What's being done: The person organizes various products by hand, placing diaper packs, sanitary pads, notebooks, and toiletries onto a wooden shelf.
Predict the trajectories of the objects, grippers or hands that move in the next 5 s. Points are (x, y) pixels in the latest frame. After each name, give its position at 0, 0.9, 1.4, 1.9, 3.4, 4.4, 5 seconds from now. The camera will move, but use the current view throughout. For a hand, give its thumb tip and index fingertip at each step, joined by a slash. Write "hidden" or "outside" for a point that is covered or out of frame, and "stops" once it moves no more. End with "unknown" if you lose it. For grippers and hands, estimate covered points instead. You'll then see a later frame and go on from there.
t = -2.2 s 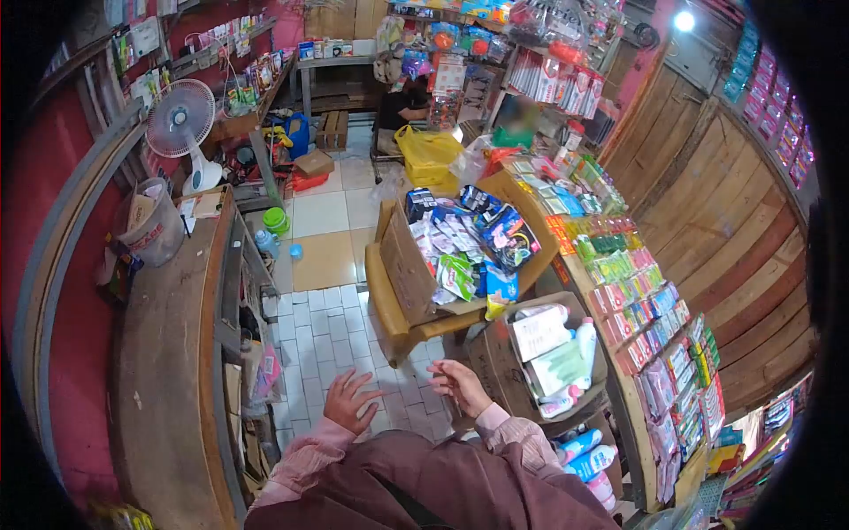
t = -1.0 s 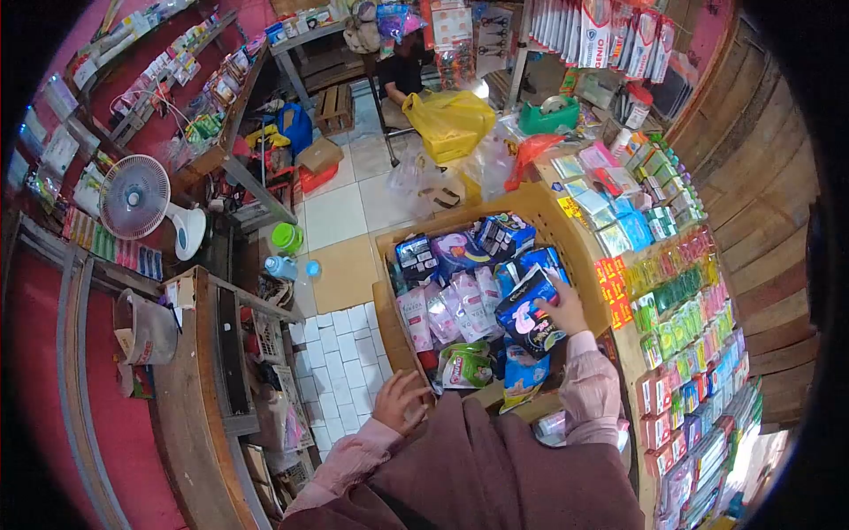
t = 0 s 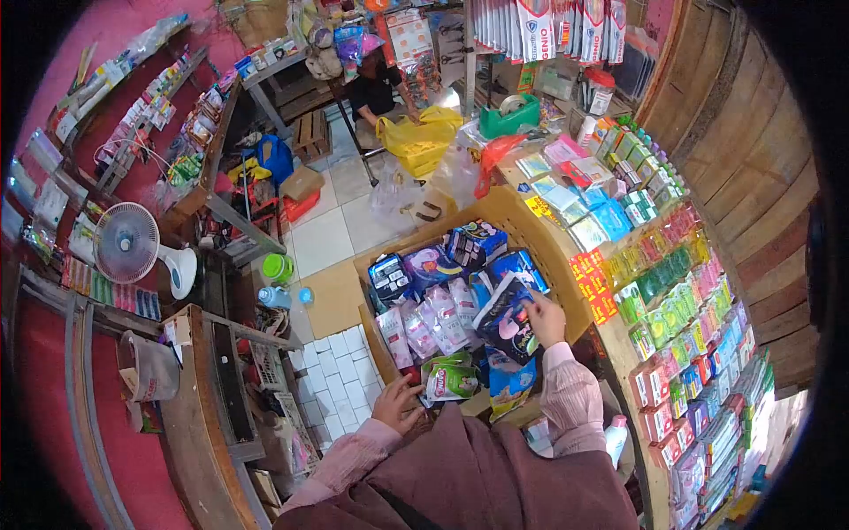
black Relax Night sanitary pad pack: (512, 319) (438, 370) (389, 365) (345, 345) (411, 316) (408, 310) (408, 310)
blue and yellow diaper sachet strip: (512, 380) (512, 380) (512, 380) (509, 360) (516, 357) (347, 408) outside
left hand: (423, 410)/(422, 387) (400, 384)/(382, 364) (368, 384)/(349, 364) (327, 361)/(310, 347) (398, 353)/(378, 326) (251, 394)/(266, 370) outside
right hand: (524, 305)/(530, 289) (467, 336)/(467, 336) (509, 300)/(506, 289) (513, 348)/(530, 329) (539, 364)/(527, 359) (440, 419)/(433, 425) outside/(345, 528)

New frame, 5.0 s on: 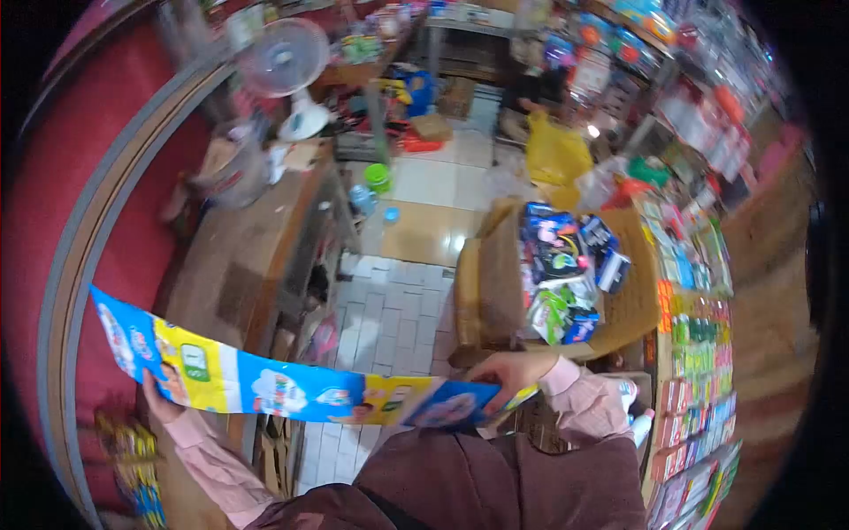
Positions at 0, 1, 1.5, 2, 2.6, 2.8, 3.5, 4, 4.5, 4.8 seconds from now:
blue and yellow diaper sachet strip: (312, 394) outside (145, 470) (191, 457) (202, 456) (197, 461) (201, 452) stops
right hand: (488, 415)/(465, 397) (227, 493)/(211, 492) (161, 349)/(146, 346) (218, 391)/(210, 374) (223, 371)/(228, 357) (216, 376)/(222, 359) (212, 357)/(211, 354) (199, 354)/(205, 358) (213, 354)/(217, 354) (213, 382)/(203, 349)

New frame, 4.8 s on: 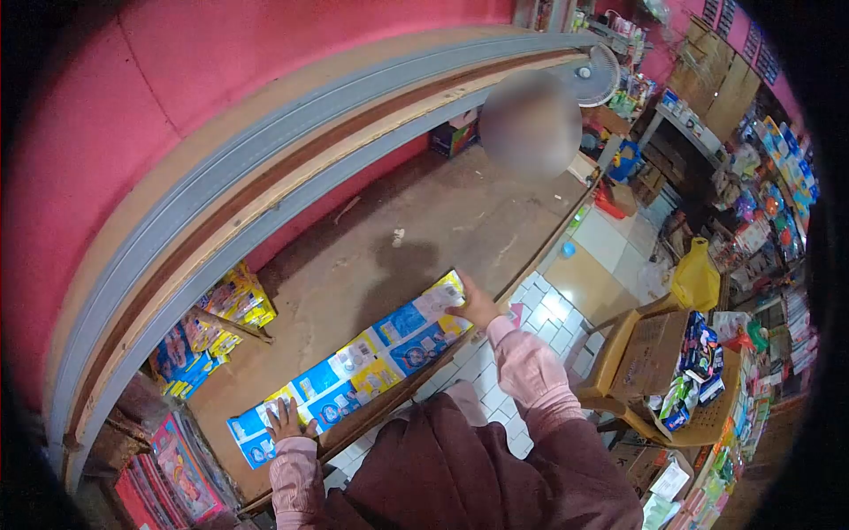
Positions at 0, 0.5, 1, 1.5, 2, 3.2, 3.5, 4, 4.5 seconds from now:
blue and yellow diaper sachet strip: (357, 371) (367, 370) (388, 351) (354, 367) (353, 369) (403, 332) (404, 332) (388, 336) (237, 418)
left hand: (319, 427)/(291, 400) (316, 428)/(290, 400) (321, 415)/(292, 392) (302, 422)/(278, 408) (286, 413)/(251, 394) (429, 358)/(407, 329) unknown
right hand: (448, 309)/(458, 271) (449, 305)/(457, 271) (479, 266)/(492, 236) (374, 378)/(357, 341) (380, 376)/(368, 345) (442, 320)/(435, 311) (437, 312)/(435, 301) (417, 321)/(408, 301) (252, 394)/(245, 376)

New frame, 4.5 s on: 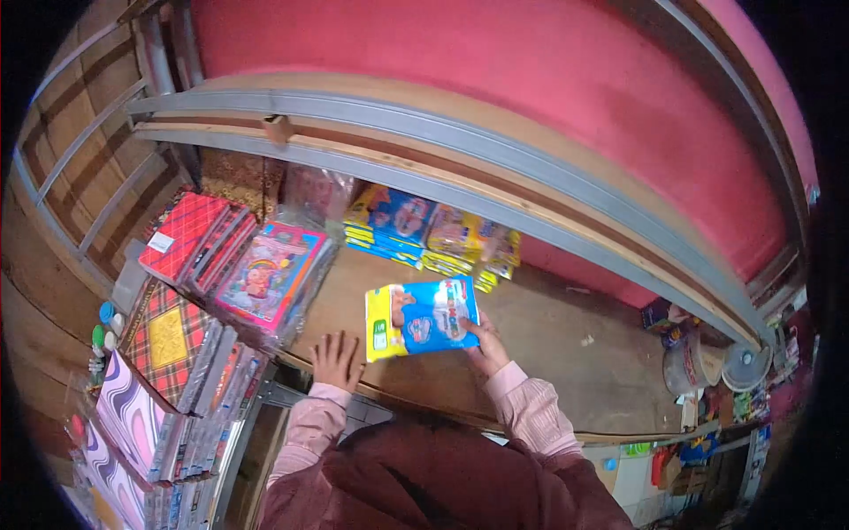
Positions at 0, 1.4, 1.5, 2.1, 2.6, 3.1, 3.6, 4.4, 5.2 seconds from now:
blue and yellow diaper sachet strip: (422, 317) (395, 211) (395, 211) (395, 211) hidden hidden hidden hidden hidden
left hand: (361, 366)/(353, 338) (366, 374)/(355, 340) (377, 379)/(370, 344) outside outside outside unknown
right hand: (464, 320)/(463, 304) (439, 306)/(451, 283) (463, 338)/(475, 316) outside outside outside outside outside outside

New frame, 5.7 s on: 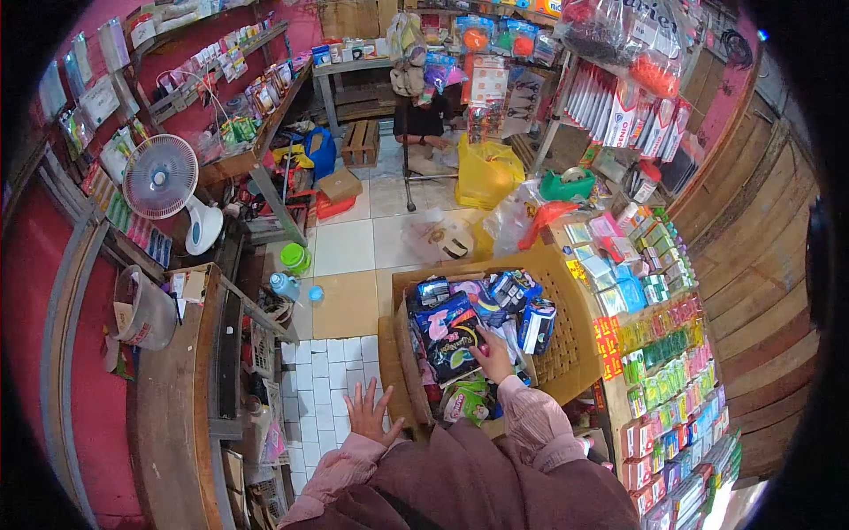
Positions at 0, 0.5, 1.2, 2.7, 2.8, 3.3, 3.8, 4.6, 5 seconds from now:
black Relax Night sanitary pad pack: (451, 338) (453, 338) (454, 338) (454, 337) (454, 336) (455, 336) (449, 337) (347, 387) (345, 391)
right hand: (471, 350)/(479, 328) (471, 350)/(481, 327) (472, 350)/(480, 327) (471, 349)/(480, 326) (471, 349)/(480, 326) (474, 349)/(480, 329) (484, 355)/(485, 341) (524, 360)/(525, 352) (496, 375)/(504, 352)

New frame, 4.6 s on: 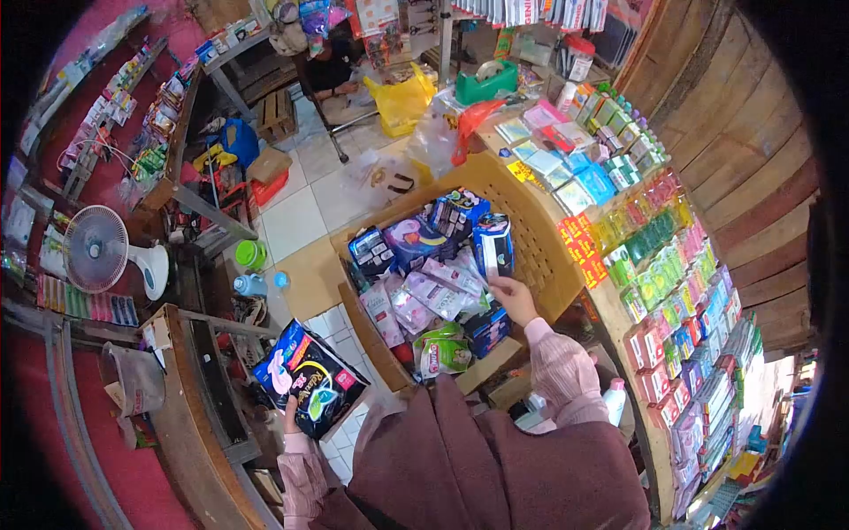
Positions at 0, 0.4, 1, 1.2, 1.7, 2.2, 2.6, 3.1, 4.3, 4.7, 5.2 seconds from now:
black Relax Night sanitary pad pack: (310, 379) (313, 381) (327, 377) (326, 383) (325, 401) (329, 407) (335, 394) (338, 391) (336, 399) (334, 408) (325, 428)
small navy sanitary pad pack: (458, 213) (458, 213) (458, 213) (458, 213) (458, 213) (458, 213) (458, 213) (458, 213) (453, 274) hidden hidden
left hand: (292, 396)/(295, 380) (293, 397)/(291, 383) (306, 393)/(303, 380) (306, 401)/(298, 387) (312, 421)/(296, 407) (314, 423)/(304, 411) (321, 411)/(306, 397) (323, 407)/(305, 393) (323, 419)/(304, 405) (322, 427)/(299, 413) (318, 448)/(295, 440)
right hand: (487, 292)/(487, 281) (462, 316)/(463, 288) (440, 359)/(433, 333) (440, 355)/(433, 336) (458, 324)/(459, 318) (507, 265)/(511, 263) (491, 263)/(510, 247) (494, 256)/(520, 227) (472, 292)/(458, 283) (427, 247)/(429, 240) (435, 239)/(437, 241)

